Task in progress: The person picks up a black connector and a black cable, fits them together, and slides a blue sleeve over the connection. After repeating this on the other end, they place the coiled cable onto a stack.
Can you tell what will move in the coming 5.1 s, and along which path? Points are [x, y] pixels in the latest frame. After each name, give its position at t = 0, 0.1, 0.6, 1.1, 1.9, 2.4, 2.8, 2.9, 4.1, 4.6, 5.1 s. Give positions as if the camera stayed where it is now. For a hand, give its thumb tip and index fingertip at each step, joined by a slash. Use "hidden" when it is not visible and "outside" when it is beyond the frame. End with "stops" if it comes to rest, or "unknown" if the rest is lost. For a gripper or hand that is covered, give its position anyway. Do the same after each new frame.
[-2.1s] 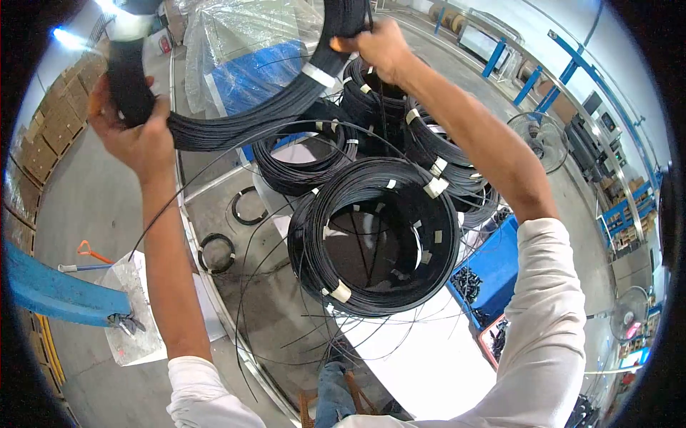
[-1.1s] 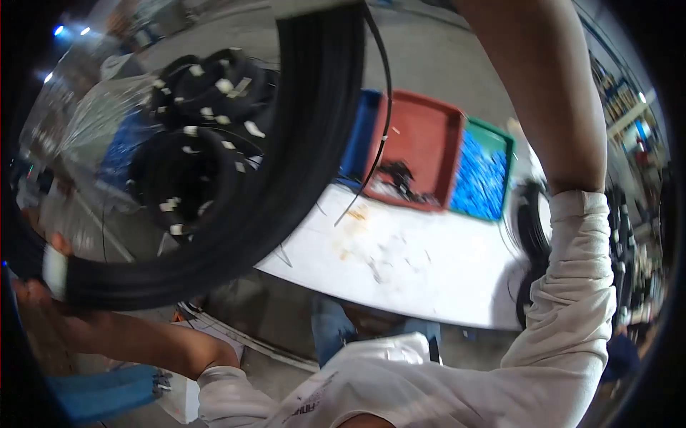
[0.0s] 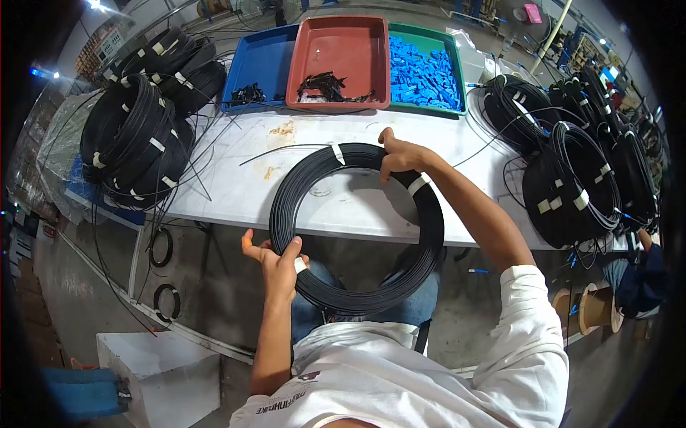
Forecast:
coiled black cable with white tape: [357, 228] [356, 231] [350, 225] [346, 224] [350, 202] [354, 204] [358, 205] [358, 204] [338, 185] [326, 167] [326, 171]
left hand: [298, 238]/[255, 231] [295, 237]/[253, 231] [287, 232]/[250, 207] [279, 222]/[256, 191] [291, 192]/[291, 149] [306, 171]/[314, 139] [322, 159]/[334, 130] [324, 160]/[329, 129] [237, 80]/[243, 76] [236, 86]/[241, 82] [248, 85]/[267, 75]
right hand: [382, 179]/[384, 143] [380, 182]/[382, 142] [508, 129]/[500, 117] [477, 186]/[479, 156] [438, 166]/[432, 146] [347, 120]/[353, 115] [368, 132]/[365, 128] [373, 132]/[374, 131] [321, 108]/[321, 105] [318, 120]/[318, 115] [319, 123]/[316, 117]

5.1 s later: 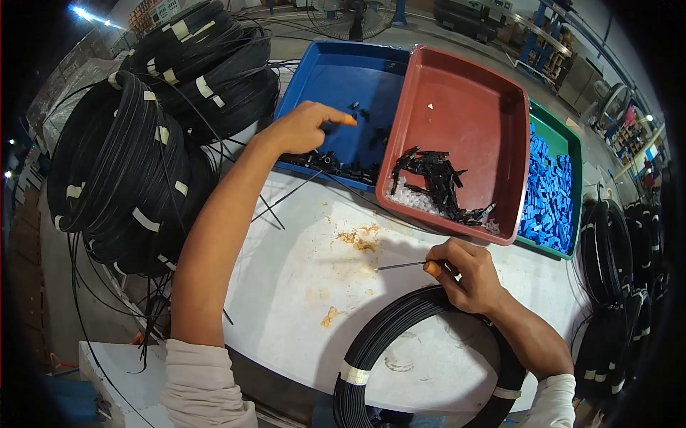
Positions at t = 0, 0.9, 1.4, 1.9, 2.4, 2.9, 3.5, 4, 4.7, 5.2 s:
coiled black cable with white tape: [429, 369] [443, 381] [436, 375] [438, 378] [450, 389] [456, 386] [459, 388] [455, 392] [462, 376] [466, 372]
small black connector screw cap: hidden [313, 116] [429, 167] [448, 215] [466, 249] [470, 281] [473, 282] [464, 296] hidden hidden
left hand: [314, 133]/[349, 124] [331, 132]/[330, 122] [446, 179]/[441, 159] [451, 220]/[451, 205] [465, 255]/[469, 238] [468, 288]/[473, 273] [467, 292]/[473, 276] [455, 294]/[455, 285] [436, 154]/[444, 145] [461, 165]/[474, 168]
right hand: [431, 270]/[432, 260] [433, 270]/[436, 261] [467, 230]/[466, 222] [496, 243]/[499, 234] [509, 269]/[515, 272] [510, 287]/[517, 282] [498, 292]/[506, 288] [471, 307]/[470, 296] [458, 329]/[458, 319] [458, 328]/[463, 318]

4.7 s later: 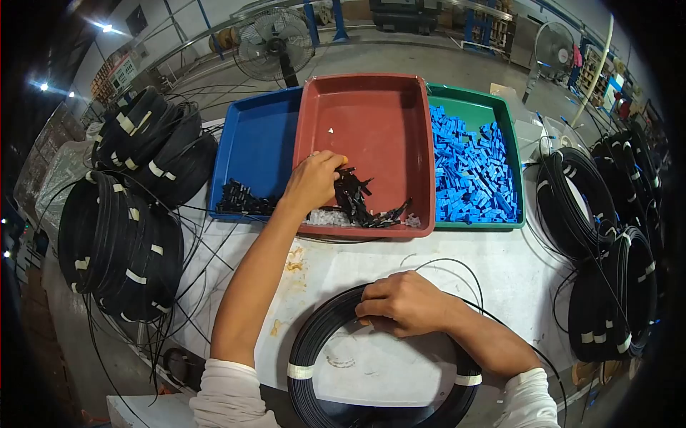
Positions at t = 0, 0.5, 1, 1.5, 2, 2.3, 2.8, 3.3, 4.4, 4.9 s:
coiled black cable with white tape: [384, 366] [387, 362] [396, 368] [398, 371] [395, 382] [401, 388] [389, 392] [379, 386] [383, 379] [384, 379]
black connector body: hidden hidden hidden [344, 191] [331, 192] [361, 252] [361, 288] [360, 299] [350, 305] [361, 303]
left hand: [335, 173]/[340, 164] [357, 177]/[372, 175] [339, 201]/[355, 190] [343, 198]/[349, 188] [340, 193]/[340, 184] [362, 255]/[360, 250] [352, 294]/[360, 284] [364, 307]/[366, 289] [353, 310]/[352, 300] [361, 310]/[352, 290]
right hand: [369, 323]/[366, 314] [370, 322]/[373, 313] [370, 323]/[373, 313] [371, 322]/[372, 313] [374, 318]/[371, 314] [416, 237]/[415, 235] [391, 288]/[397, 279] [382, 290]/[386, 284] stops

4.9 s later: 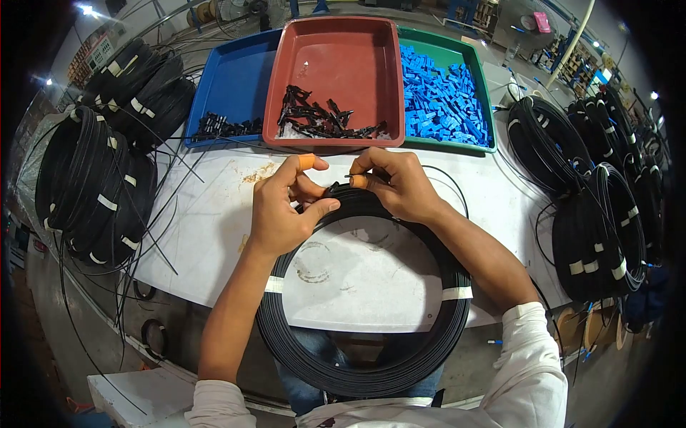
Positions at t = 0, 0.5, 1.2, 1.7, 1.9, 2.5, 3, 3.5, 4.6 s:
left hand: [333, 199]/[323, 172] [329, 196]/[326, 177] [323, 192]/[303, 167] [328, 195]/[308, 172] [329, 195]/[310, 174] [320, 189]/[314, 182] [324, 190]/[321, 180] [326, 187]/[327, 182] [318, 191]/[318, 184]
right hand: [356, 183]/[358, 176] [355, 183]/[357, 176] [357, 203]/[353, 193] [359, 192]/[354, 183] [359, 191]/[352, 181] [348, 196]/[349, 183] [350, 196]/[347, 184] [345, 197]/[348, 185] [357, 192]/[350, 187]

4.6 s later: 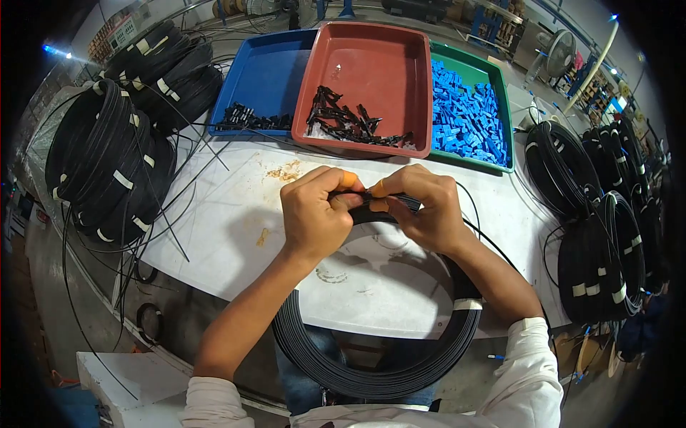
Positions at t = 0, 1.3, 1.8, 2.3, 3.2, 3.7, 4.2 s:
coiled black cable with white tape: [375, 297] [381, 294] [389, 293] [380, 295] [390, 292] stops
small black connector screw cap: hidden [373, 193] [387, 186] [380, 187] [377, 184] [378, 178] [378, 173]
black connector body: [358, 195] [366, 191] [376, 185] [373, 185] [367, 185] [366, 179] [365, 173]
left hand: [349, 192]/[351, 186] [348, 182]/[353, 179] [356, 179]/[365, 180] [359, 181]/[365, 192] [360, 188]/[365, 185] [354, 186]/[370, 188] [361, 175]/[359, 169]
right hand: [388, 198]/[383, 192] [388, 201]/[386, 190] [394, 193]/[394, 180] [379, 196]/[377, 185] [389, 195]/[392, 184] [390, 194]/[391, 178] [398, 182]/[393, 170]

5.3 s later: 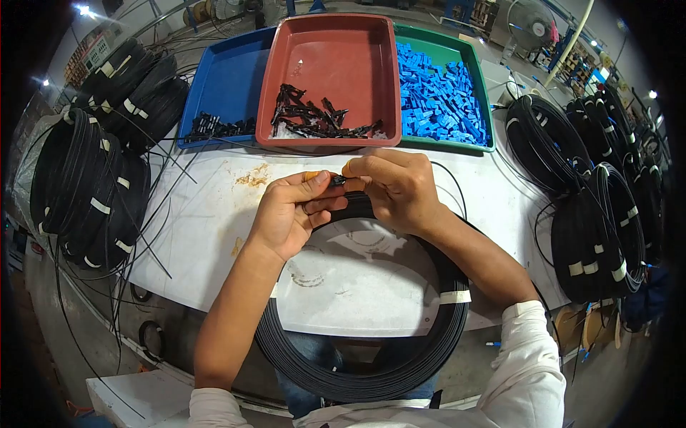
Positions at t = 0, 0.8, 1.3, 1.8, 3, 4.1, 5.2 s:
black connector body: [330, 181] [343, 175] [333, 187] [334, 170] [331, 177] [325, 177] [333, 179]
left hand: [318, 172]/[333, 176] [326, 176]/[334, 166] [325, 187]/[332, 180] [318, 165]/[322, 163] [317, 182]/[324, 172] [320, 180]/[319, 175] [288, 167]/[284, 150]
right hand: [366, 183]/[351, 172] [359, 176]/[359, 169] [356, 193]/[353, 185] [345, 182]/[346, 163] [353, 183]/[350, 174] [365, 182]/[346, 173] [371, 176]/[347, 177]

